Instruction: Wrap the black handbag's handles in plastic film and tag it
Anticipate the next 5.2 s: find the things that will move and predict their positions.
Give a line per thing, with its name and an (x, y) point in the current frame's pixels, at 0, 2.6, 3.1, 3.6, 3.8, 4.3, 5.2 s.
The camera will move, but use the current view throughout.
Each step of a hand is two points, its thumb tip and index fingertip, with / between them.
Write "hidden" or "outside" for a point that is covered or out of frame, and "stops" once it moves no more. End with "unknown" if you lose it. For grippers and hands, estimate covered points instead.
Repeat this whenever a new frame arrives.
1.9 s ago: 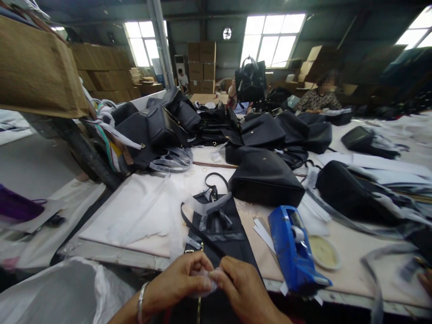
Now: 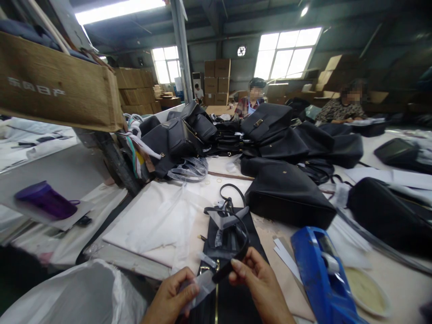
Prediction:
clear plastic film sleeve: (200, 290) (215, 256) (175, 248) (135, 241) (110, 233) (216, 238) (222, 239)
black handbag with straps: (229, 273) (238, 248) (237, 238) (227, 238) (228, 243) (236, 249) (235, 250)
left hand: (200, 283)/(195, 294) (211, 246)/(212, 253) unknown
right hand: (233, 258)/(238, 267) (227, 241)/(231, 248) (218, 238)/(223, 246) (238, 224)/(232, 226) (245, 235)/(239, 240) (222, 269)/(229, 270) (236, 242)/(223, 222)

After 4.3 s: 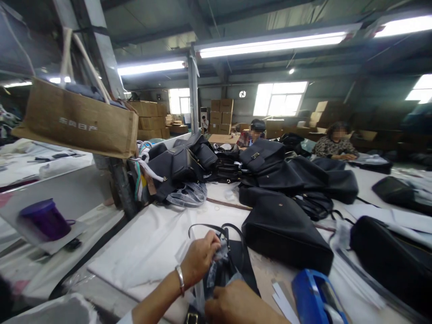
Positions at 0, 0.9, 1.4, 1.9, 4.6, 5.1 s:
clear plastic film sleeve: (206, 274) (212, 277) (215, 277) (215, 274) outside outside
black handbag with straps: (226, 290) (225, 291) (230, 291) (229, 286) (235, 320) (222, 321)
left hand: (217, 242)/(216, 246) (213, 281)/(212, 281) (206, 282)/(207, 281) (212, 259)/(207, 272) outside outside
right hand: (210, 316)/(217, 317) (227, 281)/(215, 256) (233, 276)/(226, 264) (234, 271)/(229, 272) outside (205, 301)/(201, 321)

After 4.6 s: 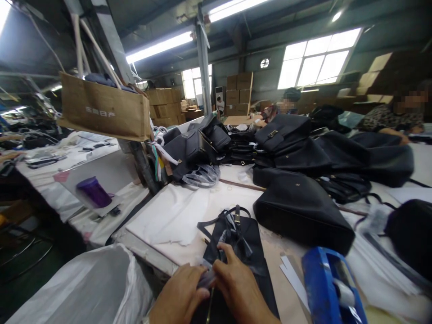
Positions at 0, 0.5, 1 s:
clear plastic film sleeve: (207, 278) (184, 301) (179, 304)
black handbag with straps: (238, 274) (226, 273) (223, 275)
left hand: (202, 288)/(207, 276) (184, 298)/(185, 323) (177, 295)/outside
right hand: (221, 276)/(215, 275) (212, 257)/(208, 271) (194, 262)/(202, 268)

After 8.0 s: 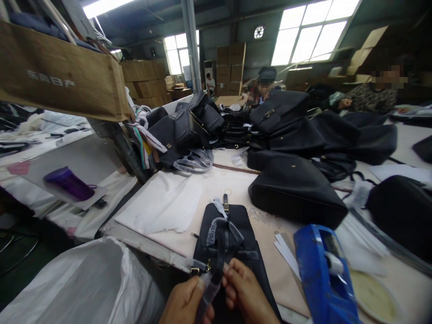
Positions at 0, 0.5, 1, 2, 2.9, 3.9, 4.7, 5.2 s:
clear plastic film sleeve: (207, 292) (213, 281) (213, 280) (205, 278) (213, 276) (222, 262) (225, 262) (220, 266)
black handbag with straps: (229, 265) (230, 262) (229, 262) (228, 264) (231, 260) (231, 257) stops
left hand: (209, 276)/(214, 297) (213, 266)/(218, 290) (213, 266)/(219, 290) (211, 287)/(211, 262) (213, 264)/(212, 277) (222, 247)/(221, 258) (225, 246)/(224, 257) (219, 251)/(219, 260)
right hand: (224, 264)/(227, 279) (230, 257)/(230, 264) (222, 252)/(226, 262) (223, 259)/(227, 269) (223, 255)/(223, 268) (230, 254)/(233, 265) (240, 245)/(234, 242) (230, 253)/(221, 254)

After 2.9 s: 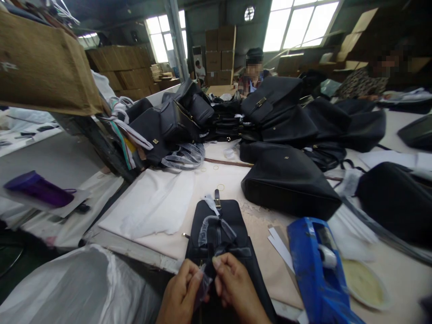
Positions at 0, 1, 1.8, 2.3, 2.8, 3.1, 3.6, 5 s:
clear plastic film sleeve: (203, 283) (213, 266) (216, 265) (211, 269) stops
left hand: (202, 270)/(202, 284) (213, 250)/(213, 261) (216, 248)/(216, 258) (211, 253)/(210, 262) (210, 249)/(210, 263) (218, 257)/(213, 264) (215, 260)/(216, 259) (213, 261)/(213, 256)
right hand: (213, 259)/(214, 271) (221, 257)/(225, 266) (232, 245)/(226, 242) (221, 255)/(213, 257) (224, 263)/(219, 258) (223, 264)/(218, 264) stops

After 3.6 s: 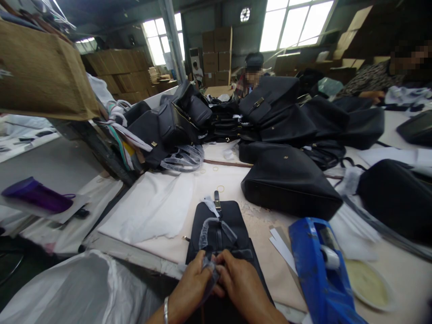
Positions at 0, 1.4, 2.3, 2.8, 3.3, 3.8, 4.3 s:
clear plastic film sleeve: (210, 274) (209, 275) (205, 279) (207, 277) (210, 285) (211, 279) (200, 293)
left hand: (217, 264)/(217, 263) (214, 266)/(214, 260) (201, 274)/(200, 280) (195, 284)/(189, 290) (200, 279)/(205, 277) (206, 272)/(209, 266) (204, 259)/(209, 256)
right hand: (223, 269)/(217, 267) (222, 267)/(219, 268) (233, 253)/(230, 257) (234, 245)/(231, 247) (232, 238)/(226, 240) (236, 242)/(231, 248) (207, 265)/(200, 266)

